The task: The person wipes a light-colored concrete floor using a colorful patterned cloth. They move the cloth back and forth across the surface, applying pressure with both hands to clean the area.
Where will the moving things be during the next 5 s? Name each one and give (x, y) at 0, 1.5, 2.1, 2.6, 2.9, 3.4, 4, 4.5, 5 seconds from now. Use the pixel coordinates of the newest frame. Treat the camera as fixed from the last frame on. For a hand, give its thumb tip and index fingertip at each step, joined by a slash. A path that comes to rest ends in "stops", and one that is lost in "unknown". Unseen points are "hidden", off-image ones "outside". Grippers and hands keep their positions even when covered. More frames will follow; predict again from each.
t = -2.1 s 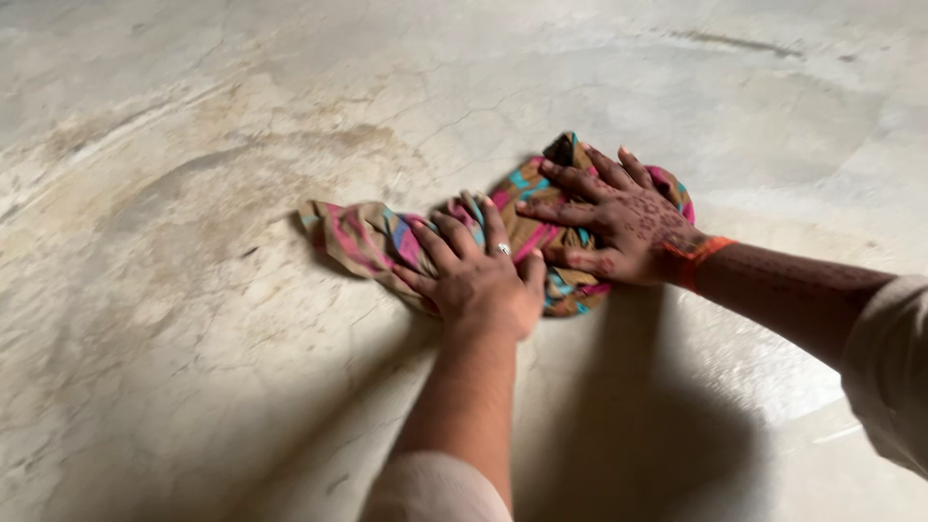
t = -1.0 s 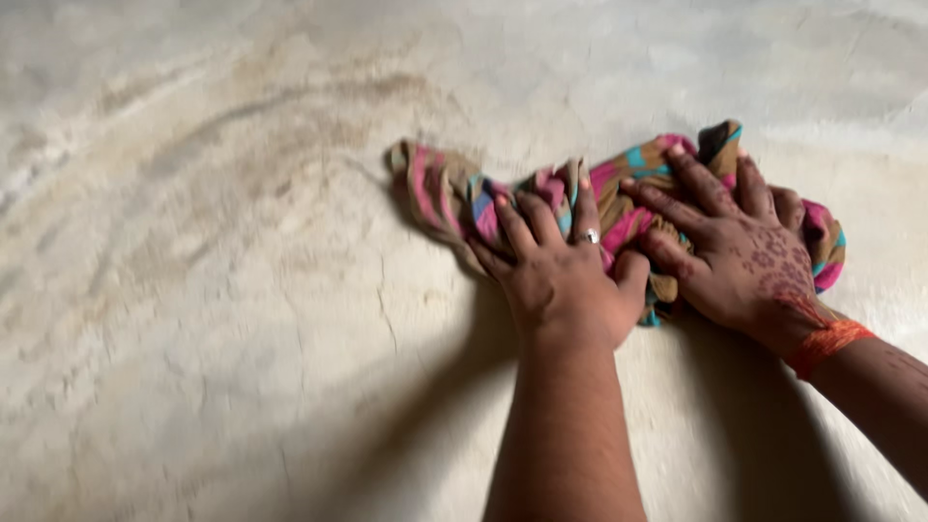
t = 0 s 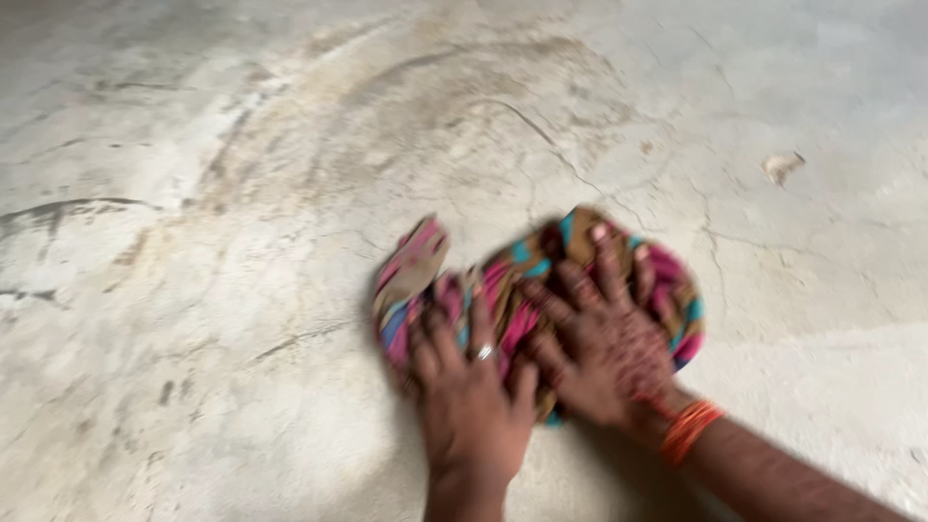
colorful patterned cloth: (519, 312) (639, 252) (504, 223) (330, 324) (247, 472) outside (323, 447) (423, 343) (380, 279)
left hand: (533, 363)/(471, 280) (647, 288)/(603, 207) (525, 254)/(468, 193) (350, 365)/(283, 318) (282, 521)/(189, 484) outside (366, 482)/(276, 438) (460, 383)/(382, 321) (405, 308)/(344, 264)
right hand: (531, 340)/(523, 272) (659, 270)/(661, 210) (522, 231)/(519, 187) (337, 336)/(334, 285) (258, 509)/(244, 431) outside (333, 466)/(315, 401) (444, 359)/(428, 303) (387, 289)/(386, 238)

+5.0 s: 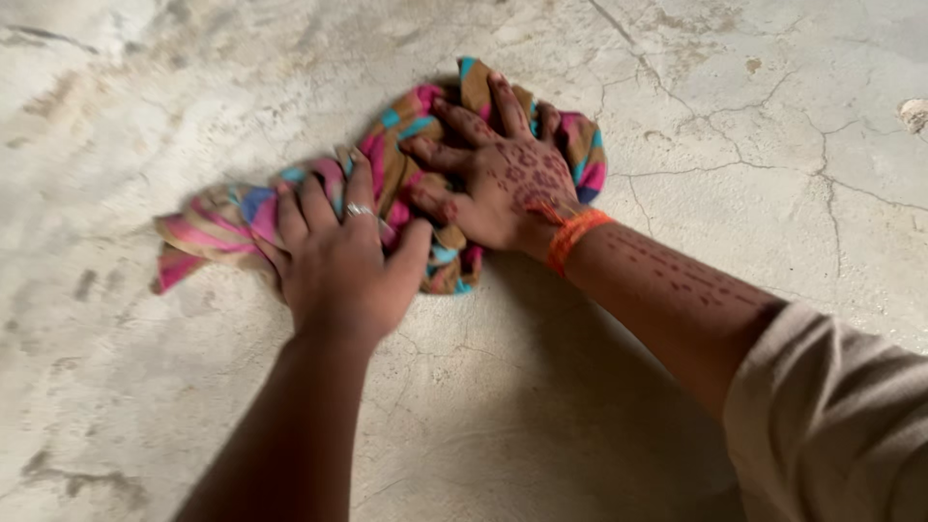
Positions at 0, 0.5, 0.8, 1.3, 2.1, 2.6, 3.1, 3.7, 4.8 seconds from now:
colorful patterned cloth: (394, 186) (322, 171) (214, 229) (32, 427) (234, 472) (469, 276) (660, 187) (524, 108) (189, 326)
left hand: (422, 226)/(350, 162) (356, 204)/(288, 146) (246, 263)/(163, 214) (61, 474)/outside (292, 489)/(168, 448) (509, 325)/(418, 235) (682, 236)/(610, 147) (541, 144)/(474, 76) (219, 397)/(110, 342)
right hand: (406, 197)/(407, 135) (343, 178)/(346, 128) (231, 236)/(240, 177) (42, 445)/(48, 354) (282, 474)/(255, 406) (512, 267)/(494, 208) (712, 163)/(727, 108) (556, 85)/(578, 40) (230, 307)/(212, 263)

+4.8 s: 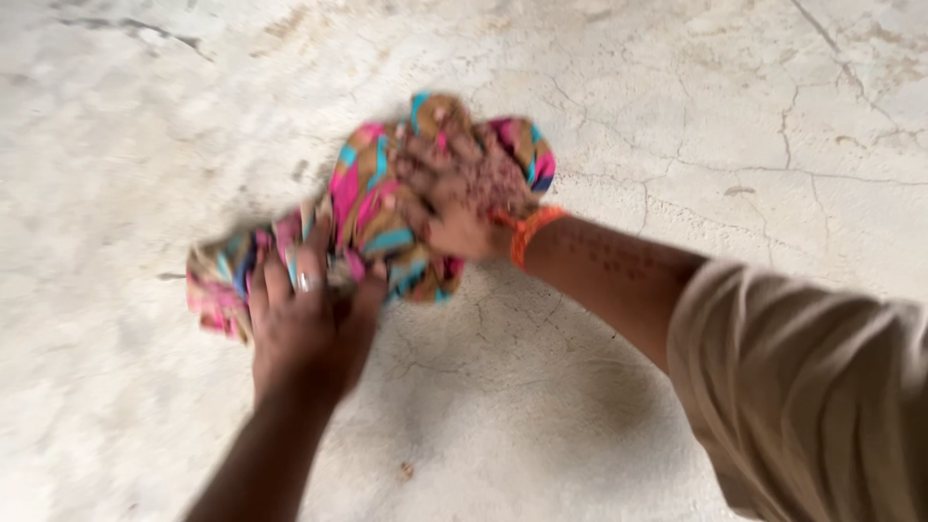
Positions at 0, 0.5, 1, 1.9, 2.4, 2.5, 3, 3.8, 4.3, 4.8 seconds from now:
colorful patterned cloth: (370, 220) (421, 332) (659, 285) (682, 139) (633, 101) (621, 97) (517, 116) (454, 231) (555, 234) (859, 228)
left hand: (385, 280)/(317, 214) (447, 391)/(422, 348) (667, 347)/(616, 256) (686, 171)/(634, 130) (644, 118)/(605, 72) (625, 114)/(587, 67) (508, 143)/(464, 97) (462, 282)/(400, 217) (597, 313)/(524, 230) (873, 315)/(828, 191)
right hand: (402, 214)/(389, 178) (471, 341)/(454, 279) (739, 281)/(708, 215) (718, 125)/(716, 75) (661, 76)/(666, 40) (647, 69)/(654, 35) (539, 87)/(546, 42) (480, 211)/(478, 153) (603, 229)/(593, 171) (916, 242)/(918, 175)

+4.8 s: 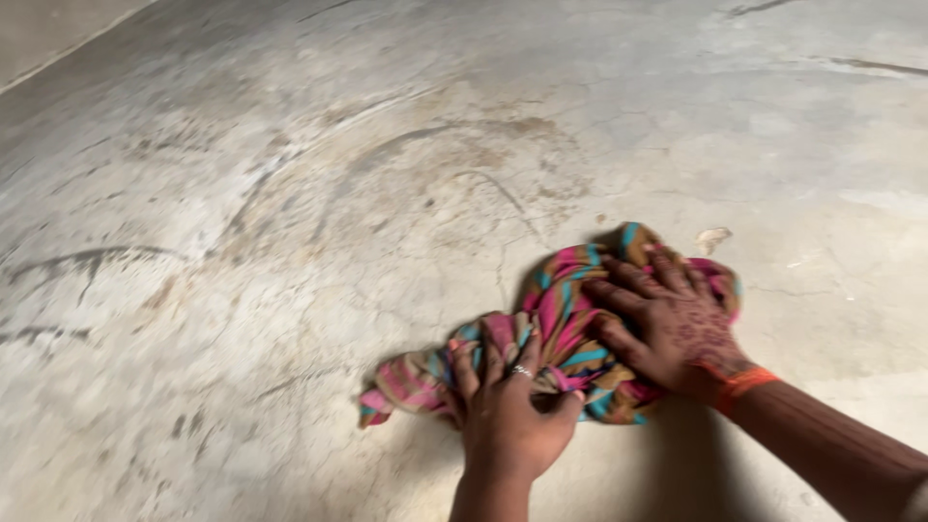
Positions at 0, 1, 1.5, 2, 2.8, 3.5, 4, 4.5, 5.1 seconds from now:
colorful patterned cloth: (563, 334) (637, 231) (488, 233) (320, 320) outside (358, 507) (652, 357) (806, 278) (679, 194)
left hand: (581, 398)/(533, 318) (614, 292)/(583, 228) (466, 282)/(423, 235) (305, 374)/(250, 340) outside outside/(289, 508) (630, 401)/(567, 322) (771, 350)/(720, 260) (654, 255)/(608, 201)
right hand: (599, 331)/(589, 281) (652, 199)/(646, 170) (491, 192)/(509, 200) (326, 290)/(339, 255) outside outside/(347, 495) (665, 417)/(646, 316) (835, 320)/(862, 236) (688, 212)/(715, 152)

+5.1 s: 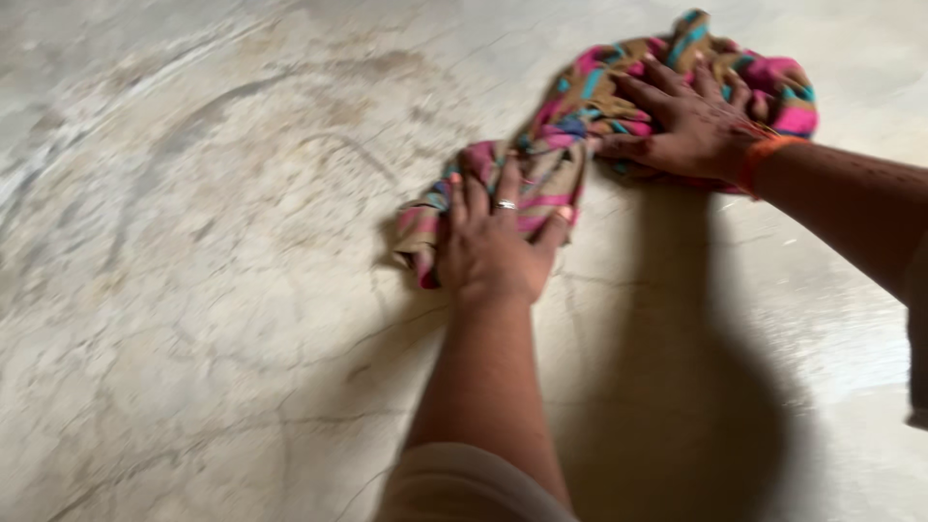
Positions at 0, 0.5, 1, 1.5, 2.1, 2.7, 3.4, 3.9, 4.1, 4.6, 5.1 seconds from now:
colorful patterned cloth: (587, 133) (300, 257) (239, 295) (250, 308) outside outside outside outside outside outside outside
left hand: (568, 216)/(505, 153) (277, 343)/(205, 298) (211, 373)/(146, 323) (212, 387)/(151, 335) outside outside outside outside outside outside outside
right hand: (599, 154)/(621, 75) (306, 281)/(302, 208) (255, 326)/(267, 258) (262, 338)/(312, 304) outside outside outside outside outside outside outside

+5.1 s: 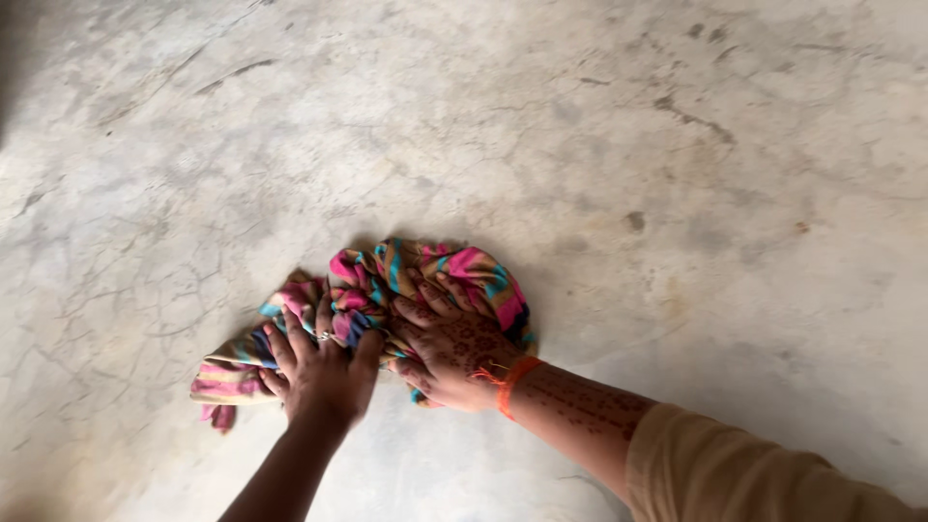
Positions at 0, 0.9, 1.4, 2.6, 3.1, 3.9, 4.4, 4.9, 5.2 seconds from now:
colorful patterned cloth: (374, 319) (674, 237) (604, 258) (306, 283) (259, 229) (277, 265) (396, 228) (587, 137) (707, 140)
left hand: (380, 333)/(321, 298) (679, 247)/(637, 178) (590, 279)/(565, 231) (303, 294)/(247, 261) (254, 235)/(207, 207) (280, 273)/(230, 240) (407, 240)/(348, 199) (590, 146)/(544, 101) (705, 149)/(664, 102)
right hand: (397, 369)/(395, 314) (682, 278)/(690, 233) (598, 314)/(607, 279) (311, 328)/(317, 275) (257, 268)/(270, 217) (288, 311)/(294, 260) (416, 272)/(414, 223) (601, 185)/(604, 122) (720, 185)/(720, 134)

